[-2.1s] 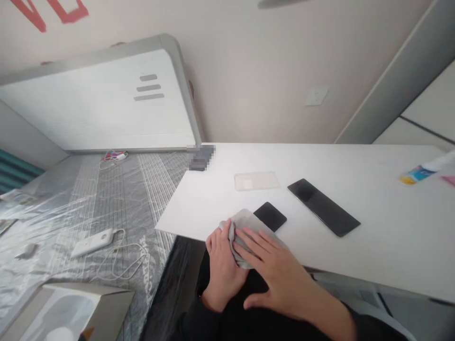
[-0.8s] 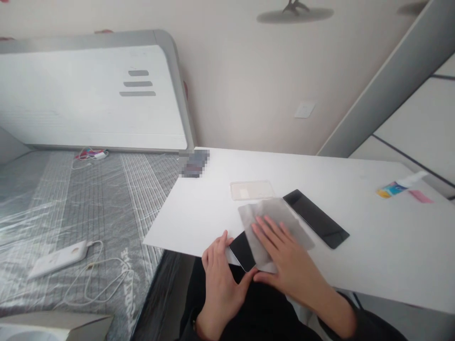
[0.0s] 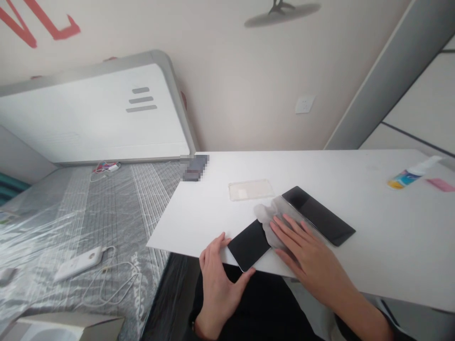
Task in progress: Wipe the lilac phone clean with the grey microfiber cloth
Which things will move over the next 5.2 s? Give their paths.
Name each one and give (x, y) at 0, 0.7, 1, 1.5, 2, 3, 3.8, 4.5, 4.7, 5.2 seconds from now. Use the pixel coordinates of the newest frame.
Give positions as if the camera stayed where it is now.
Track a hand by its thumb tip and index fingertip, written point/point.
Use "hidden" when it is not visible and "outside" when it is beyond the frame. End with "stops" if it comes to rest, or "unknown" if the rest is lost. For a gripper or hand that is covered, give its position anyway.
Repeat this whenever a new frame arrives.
lilac smartphone: (252, 242) (254, 234) (256, 234) (250, 236) (253, 238) (257, 232) (242, 239) (266, 223) (253, 235) (267, 224)
grey microfiber cloth: (280, 222) (258, 235) (262, 233) (253, 235) (252, 236) (261, 228) (263, 224) (250, 234) (268, 215) (249, 232)
left hand: (248, 262)/(224, 235) (241, 252)/(243, 248) (241, 250)/(241, 252) (239, 252)/(240, 251) (238, 249)/(242, 254) (240, 248)/(243, 249) (241, 247)/(237, 229) (242, 256)/(236, 232) (246, 255)/(234, 225) (242, 254)/(232, 225)
right hand: (275, 248)/(270, 221) (254, 264)/(233, 242) (262, 264)/(240, 233) (262, 273)/(229, 243) (270, 261)/(241, 230) (272, 252)/(250, 219) (251, 245)/(256, 212) (242, 299)/(234, 243) (250, 251)/(256, 216) (236, 283)/(232, 234)

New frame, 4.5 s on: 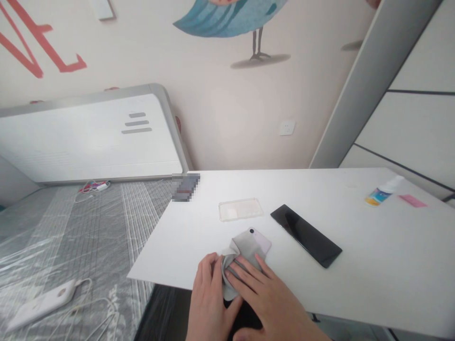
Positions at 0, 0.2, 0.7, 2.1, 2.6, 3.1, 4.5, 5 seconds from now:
lilac smartphone: (256, 245) (243, 260) (257, 246) (262, 237) stops
grey microfiber cloth: (241, 259) (259, 236) (240, 256) stops
left hand: (233, 285)/(226, 257) (237, 283)/(224, 249) (233, 282)/(222, 249) outside outside outside unknown
right hand: (232, 339)/(223, 270) (240, 278)/(246, 238) (225, 319)/(222, 260) (252, 325)/(255, 339) outside outside unknown

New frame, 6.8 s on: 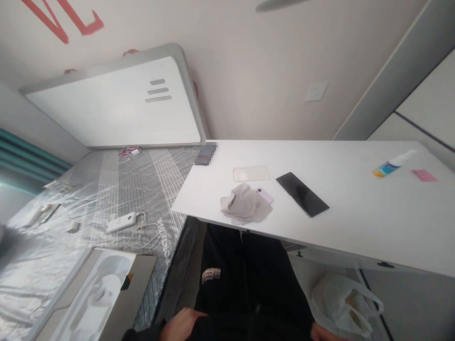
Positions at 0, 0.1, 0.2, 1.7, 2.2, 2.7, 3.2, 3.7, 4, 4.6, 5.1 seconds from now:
lilac smartphone: (263, 196) (263, 196) (263, 196) hidden hidden (258, 204) (256, 204) (257, 202) (257, 202) (261, 203) (270, 204)
grey microfiber cloth: (245, 204) (245, 204) (245, 204) (244, 203) (244, 203) (230, 208) (226, 206) (249, 199) (225, 203) (228, 202) (248, 196)

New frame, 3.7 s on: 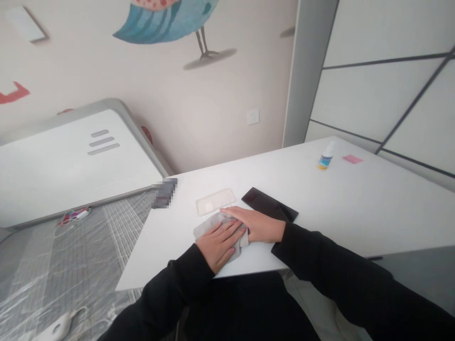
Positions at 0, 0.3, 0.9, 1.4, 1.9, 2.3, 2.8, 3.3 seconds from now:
lilac smartphone: (226, 236) (222, 236) (230, 237) (239, 233) (230, 233) (235, 232) (226, 238) (228, 222)
grey microfiber cloth: (220, 234) (188, 251) (194, 247) (216, 231) (202, 248) (209, 241) (199, 244) (210, 230)
left hand: (232, 248)/(244, 228) (202, 264)/(215, 243) (208, 261)/(218, 238) (231, 246)/(242, 228) (215, 263)/(230, 243) (218, 252)/(226, 229) (201, 256)/(217, 240) (222, 220)/(220, 225)
right hand: (240, 241)/(220, 212) (233, 247)/(217, 211) (235, 249)/(218, 213) (233, 245)/(218, 212) (231, 247)/(217, 211) (233, 251)/(218, 209) (229, 252)/(215, 224) (230, 208)/(227, 197)

